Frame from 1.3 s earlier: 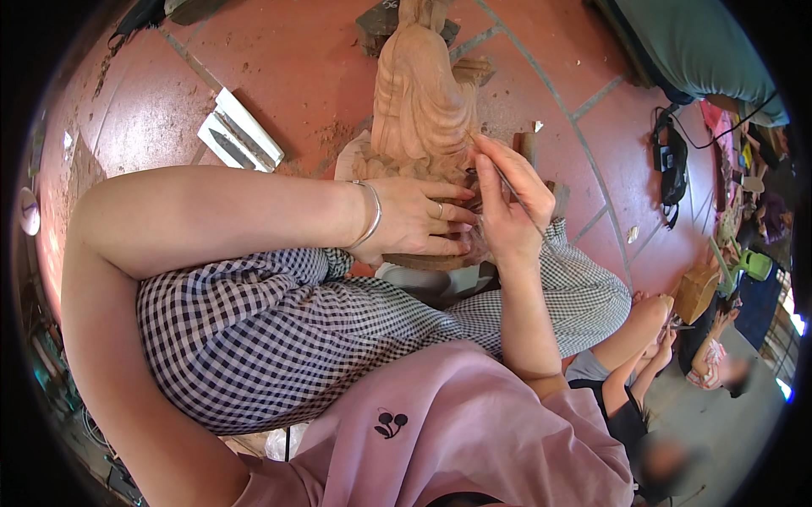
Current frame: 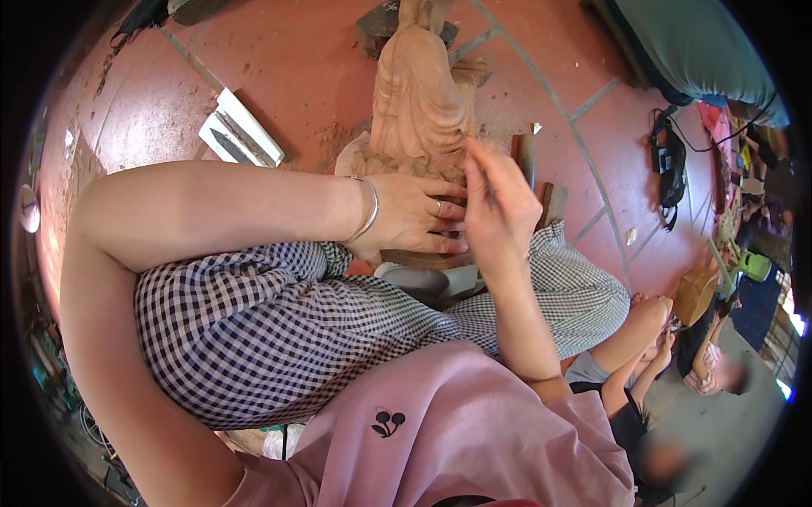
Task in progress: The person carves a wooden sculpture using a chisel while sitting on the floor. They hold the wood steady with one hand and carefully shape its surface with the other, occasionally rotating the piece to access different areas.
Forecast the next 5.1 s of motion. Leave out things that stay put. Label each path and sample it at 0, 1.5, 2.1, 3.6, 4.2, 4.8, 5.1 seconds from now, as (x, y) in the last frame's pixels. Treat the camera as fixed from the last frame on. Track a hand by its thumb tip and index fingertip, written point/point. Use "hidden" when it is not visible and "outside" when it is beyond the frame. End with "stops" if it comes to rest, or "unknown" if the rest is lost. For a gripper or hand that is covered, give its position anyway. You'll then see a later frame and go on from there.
long flat metal carving blade: (495, 196) (543, 140) (535, 127) (535, 129) (539, 138) (539, 149) (542, 149)
right hand: (468, 166)/(471, 145) (474, 137)/(484, 131) (472, 129)/(478, 132) (472, 133)/(477, 134) (474, 141)/(477, 136) (477, 150)/(476, 142) (477, 148)/(478, 141)

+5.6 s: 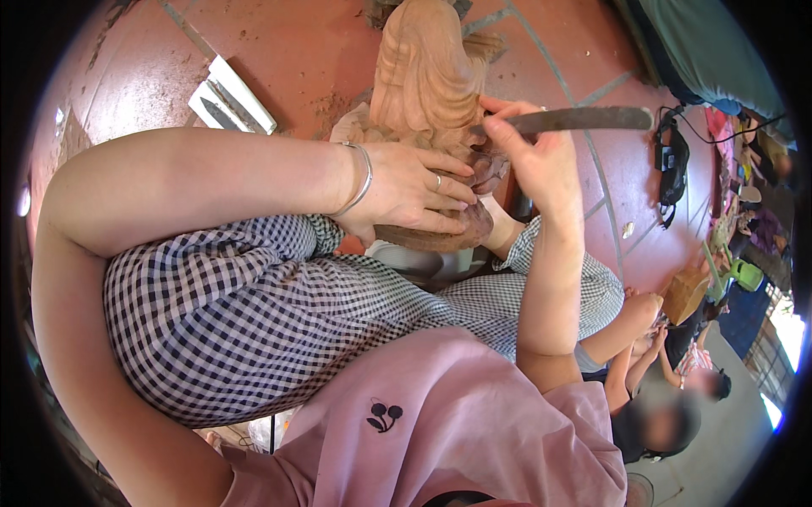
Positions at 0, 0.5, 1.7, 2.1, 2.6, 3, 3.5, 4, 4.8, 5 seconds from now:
long flat metal carving blade: (561, 120) (555, 115) (521, 78) (527, 68) (551, 74) (588, 105) (571, 112) (556, 85) (548, 131) (543, 130)
left hand: (374, 241)/(463, 227) (380, 233)/(463, 224) (384, 238)/(466, 226) (381, 240)/(465, 227) (381, 242)/(463, 226) (377, 239)/(462, 225) (377, 240)/(464, 225) (370, 240)/(459, 225) (385, 253)/(447, 228) (372, 250)/(432, 228)
right hand: (490, 122)/(489, 124) (489, 127)/(489, 124) (489, 120)/(480, 109) (486, 121)/(480, 104) (493, 116)/(492, 109) (524, 104)/(525, 102) (499, 109)/(501, 102) (495, 94)/(494, 95) (503, 100)/(504, 102) (498, 100)/(496, 98)

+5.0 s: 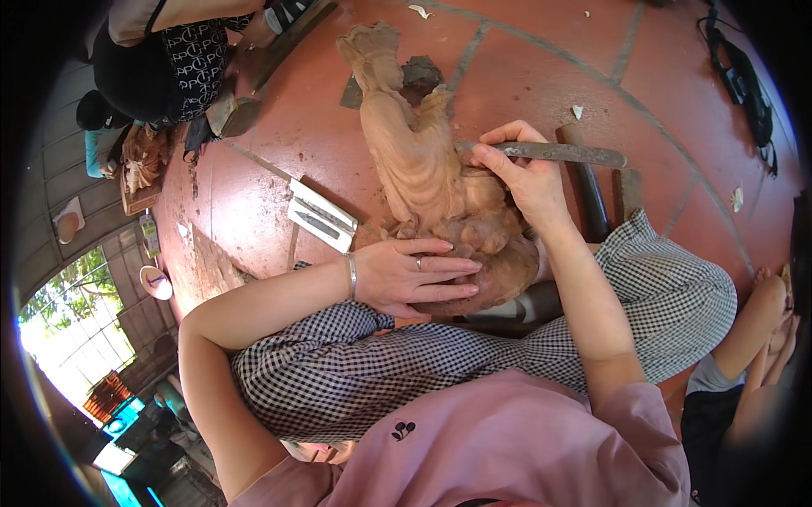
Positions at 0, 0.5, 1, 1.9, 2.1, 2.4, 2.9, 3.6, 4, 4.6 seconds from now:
carved wooden statue: (429, 180) (426, 188) (419, 191) (406, 176) (388, 176) (387, 183) (365, 195) (350, 210) (354, 214) (372, 327)
long flat metal carving blade: (546, 151) (525, 148) (509, 155) (456, 157) (441, 176) (452, 180) (482, 181) (500, 173) (505, 175) (542, 127)
left hand: (425, 318)/(471, 290) (415, 319)/(456, 296) (413, 319)/(458, 293) (409, 302)/(454, 281) (410, 304)/(454, 283) (414, 304)/(460, 285) (423, 301)/(472, 285) (430, 299)/(476, 281) (432, 300)/(478, 280) (373, 156)/(387, 122)
right hand: (478, 150)/(483, 145) (470, 154)/(470, 148) (440, 175)/(449, 169) (415, 176)/(427, 169) (411, 177)/(423, 171) (412, 179)/(426, 177) (425, 178)/(435, 172) (439, 170)/(444, 168) (441, 169)/(449, 167) (463, 127)/(469, 123)

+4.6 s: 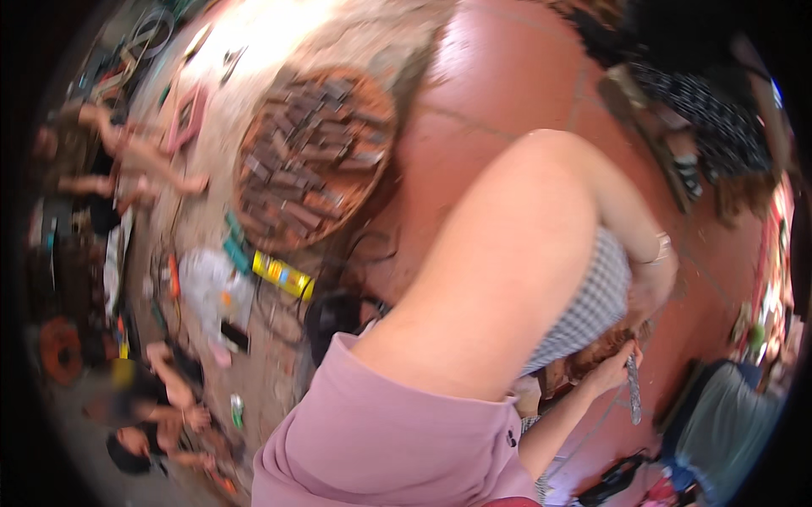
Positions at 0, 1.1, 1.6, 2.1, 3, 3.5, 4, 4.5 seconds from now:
carved wooden statue: (596, 355) (596, 355) (596, 355) (596, 355) (596, 355) (596, 355) (599, 340) (606, 324)
long flat metal carving blade: (633, 387) (609, 441) (600, 454) (599, 456) (596, 447) (594, 441) (597, 445) (596, 468)
left hand: (635, 300)/(644, 301) (358, 344)/(366, 341) (346, 349)/(367, 338) (345, 349)/(365, 338) (342, 330)/(362, 327) (413, 204)/(417, 195) (571, 410)/(588, 389) (535, 371)/(547, 359)
right hand: (632, 343)/(629, 342) (606, 420)/(600, 423) (601, 435)/(596, 436) (602, 435)/(595, 435) (597, 429)/(591, 430) (597, 420)/(591, 420) (602, 423)/(596, 422) (608, 444)/(602, 441)

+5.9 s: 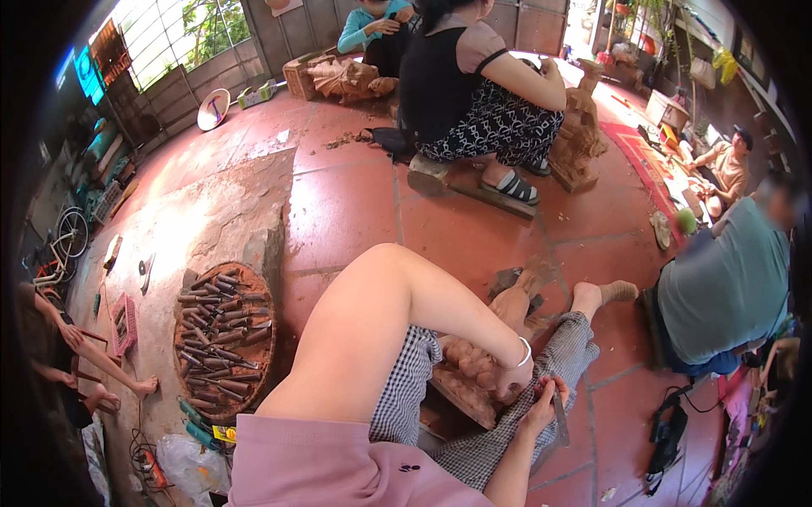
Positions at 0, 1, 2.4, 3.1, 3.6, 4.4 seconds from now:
left hand: (493, 397)/(504, 388) (514, 386)/(515, 387) (511, 377)/(511, 378) stops
right hand: (554, 382)/(555, 378) (548, 379)/(548, 375) (542, 377)/(542, 376) stops

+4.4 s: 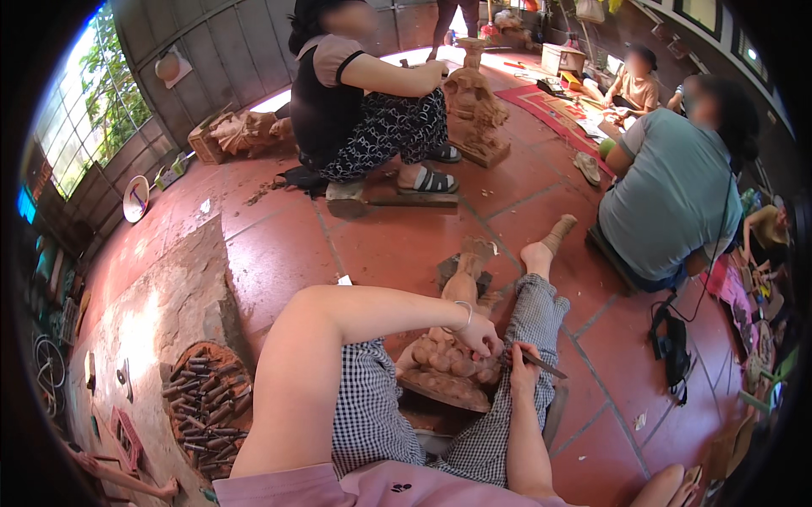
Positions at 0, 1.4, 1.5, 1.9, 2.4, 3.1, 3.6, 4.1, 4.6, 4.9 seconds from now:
long flat metal carving blade: (540, 364) (542, 363) (541, 365) (532, 361) (545, 374) (522, 332) (518, 328) (519, 331) (521, 323) (515, 325)
left hand: (486, 356)/(487, 356) (488, 356)/(490, 357) (487, 357)/(489, 358) (488, 320)/(483, 318) (461, 296)/(460, 278) (447, 425)/(474, 412) (450, 424)/(468, 409) (447, 424)/(474, 412) stops
right hand: (516, 345)/(514, 345) (517, 346)/(516, 345) (517, 346)/(516, 346) (519, 350)/(518, 350) (520, 350)/(518, 346) (488, 328)/(489, 325) (486, 329)/(487, 327) (487, 326)/(486, 324) (493, 322)/(491, 320) (487, 326)/(485, 324)

